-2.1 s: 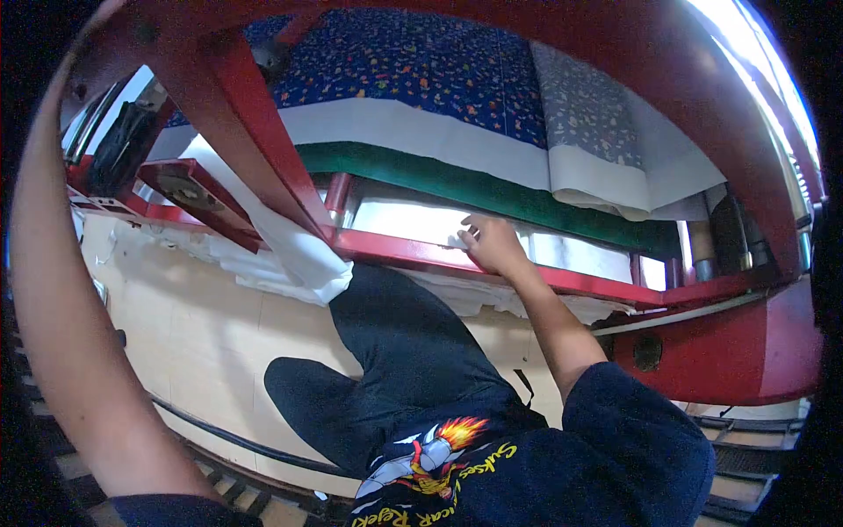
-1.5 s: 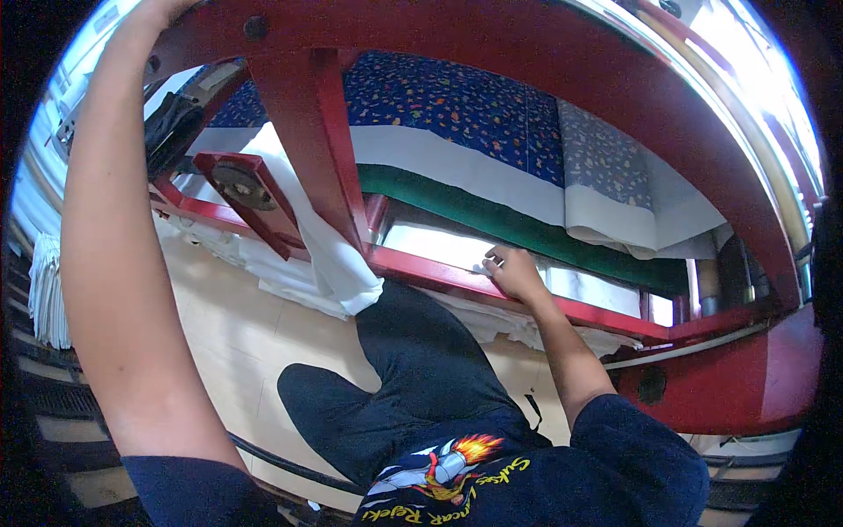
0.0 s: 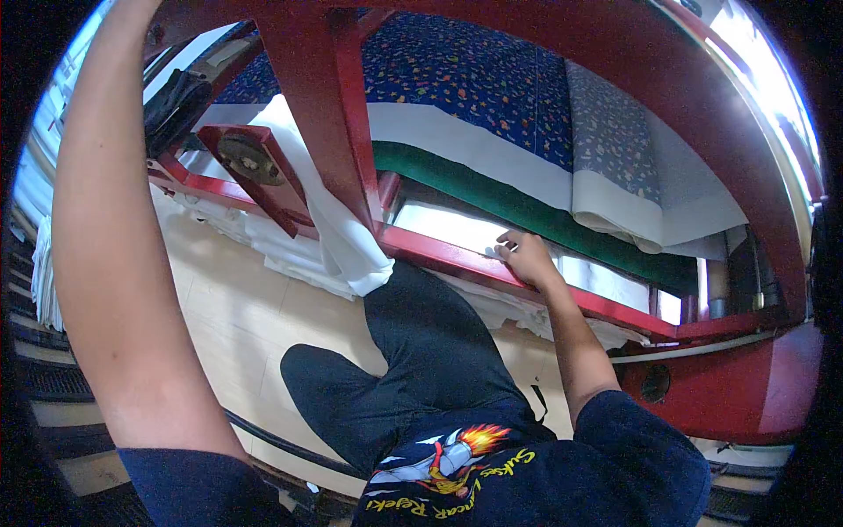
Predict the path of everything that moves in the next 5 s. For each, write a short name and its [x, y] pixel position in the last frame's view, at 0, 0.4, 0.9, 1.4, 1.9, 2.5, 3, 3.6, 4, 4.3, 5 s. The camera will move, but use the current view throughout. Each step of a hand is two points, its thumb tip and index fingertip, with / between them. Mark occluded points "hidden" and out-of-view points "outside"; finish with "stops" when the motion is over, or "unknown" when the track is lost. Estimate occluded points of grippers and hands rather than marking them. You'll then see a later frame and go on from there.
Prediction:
left hand: outside outside outside outside outside [248, 81]/[242, 48] [600, 34]/outside [631, 77]/[604, 40] unknown
right hand: [498, 249]/[501, 242] [497, 250]/[500, 242] [497, 251]/[500, 242] [483, 273]/[492, 255] [486, 292]/[492, 269] [621, 494]/[577, 456] [740, 155]/[737, 139] [736, 160]/[733, 158] [746, 164]/[754, 165] [721, 128]/[729, 129] [681, 75]/[680, 66]

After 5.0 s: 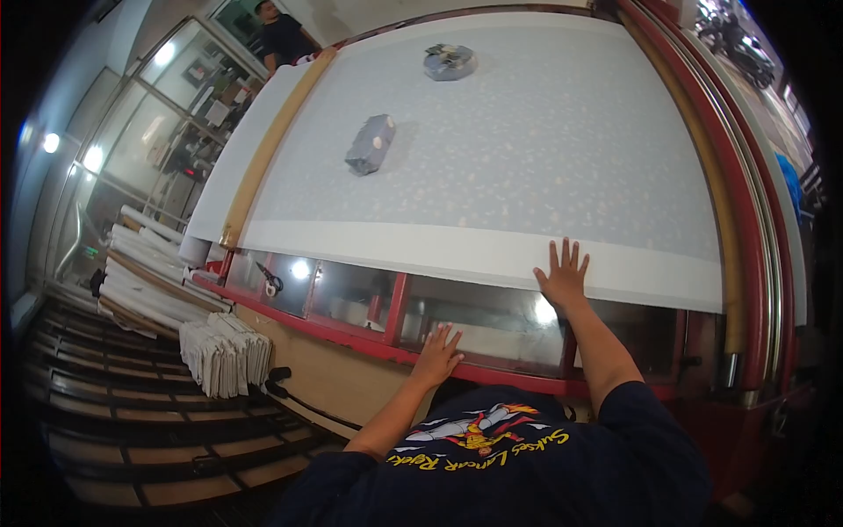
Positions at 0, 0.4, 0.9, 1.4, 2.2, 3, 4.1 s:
left hand: [463, 356]/[460, 330] [445, 371]/[446, 349] [350, 439]/[346, 432] [316, 449]/[315, 447] [271, 393]/[270, 389] [230, 318]/[230, 312] [228, 273]/[232, 268]
right hand: [538, 270]/[556, 243] [518, 272]/[543, 245] [416, 278]/[440, 250] [371, 276]/[392, 254] [304, 257]/[323, 243] [303, 269]/[319, 255] [283, 285]/[291, 276]

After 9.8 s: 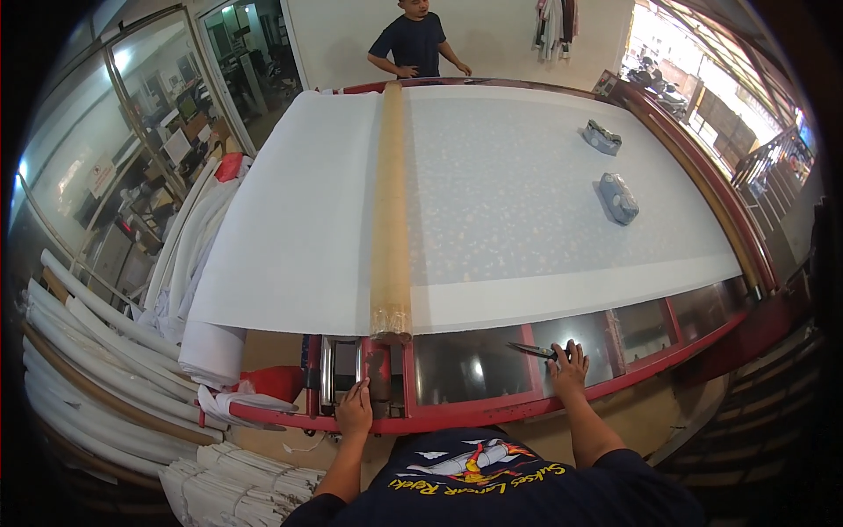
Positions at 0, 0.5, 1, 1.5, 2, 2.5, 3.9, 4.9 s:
blue-grey wrapped rectangular block weight: [619, 198] [619, 198] [619, 198] [619, 198] [601, 199] [512, 191] [473, 189] [473, 189]
left hand: [365, 389]/[367, 380] [358, 389]/[354, 380] [487, 327]/[479, 310] [478, 336]/[474, 328] [482, 337]/[477, 329] [485, 336]/[484, 325] [398, 373]/[401, 361] [363, 390]/[363, 380]

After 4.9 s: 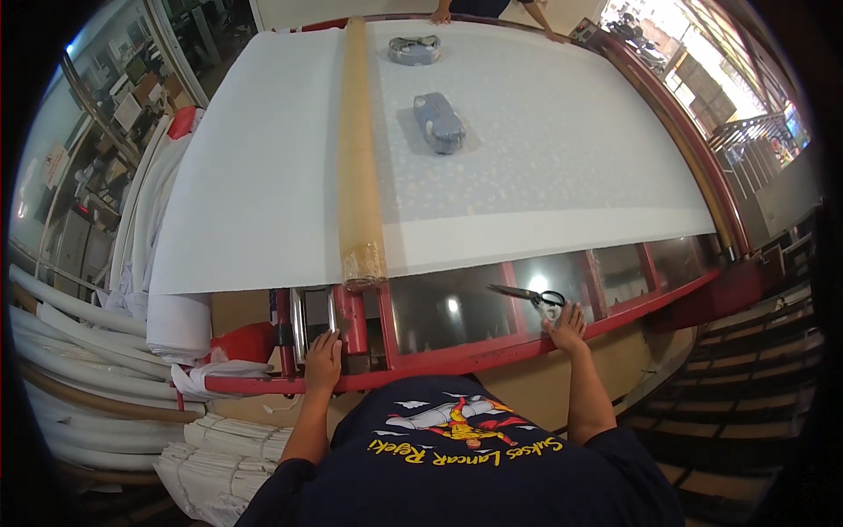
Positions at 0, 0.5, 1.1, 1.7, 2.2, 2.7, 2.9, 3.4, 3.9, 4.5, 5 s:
left hand: [338, 342]/[336, 331] [339, 341]/[337, 330] [339, 340]/[338, 329] [309, 272]/[319, 274] [298, 283]/[308, 280] [309, 281]/[310, 279] [312, 283]/[309, 280] [307, 285]/[306, 284] [307, 283]/[307, 284] [311, 277]/[313, 277] [308, 284]/[310, 282]

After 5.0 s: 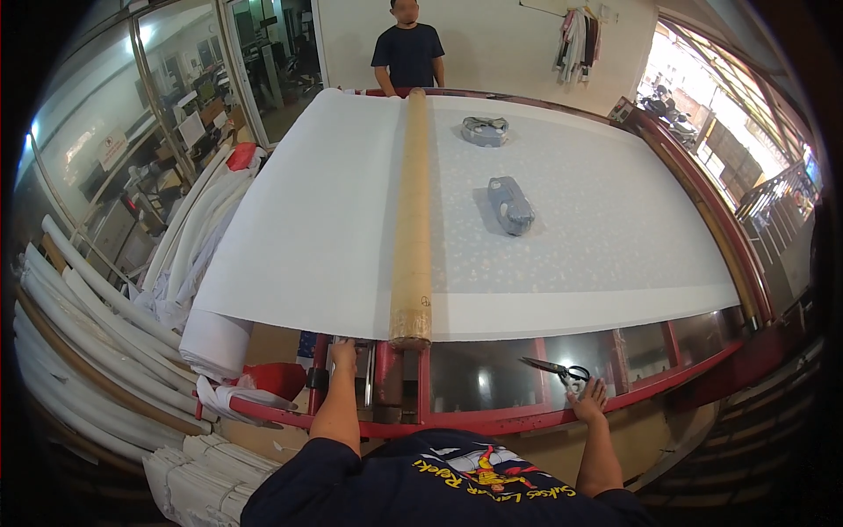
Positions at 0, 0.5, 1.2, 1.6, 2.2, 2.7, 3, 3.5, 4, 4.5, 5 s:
left hand: [351, 338]/[353, 337] [343, 384]/[338, 389] [338, 391]/[340, 390] [344, 387]/[343, 390] [340, 392]/[342, 381] [342, 390]/[344, 382] [342, 390]/[344, 381] [351, 389]/[345, 394] [351, 386]/[344, 397] [350, 386]/[345, 394] [345, 383]/[342, 390]

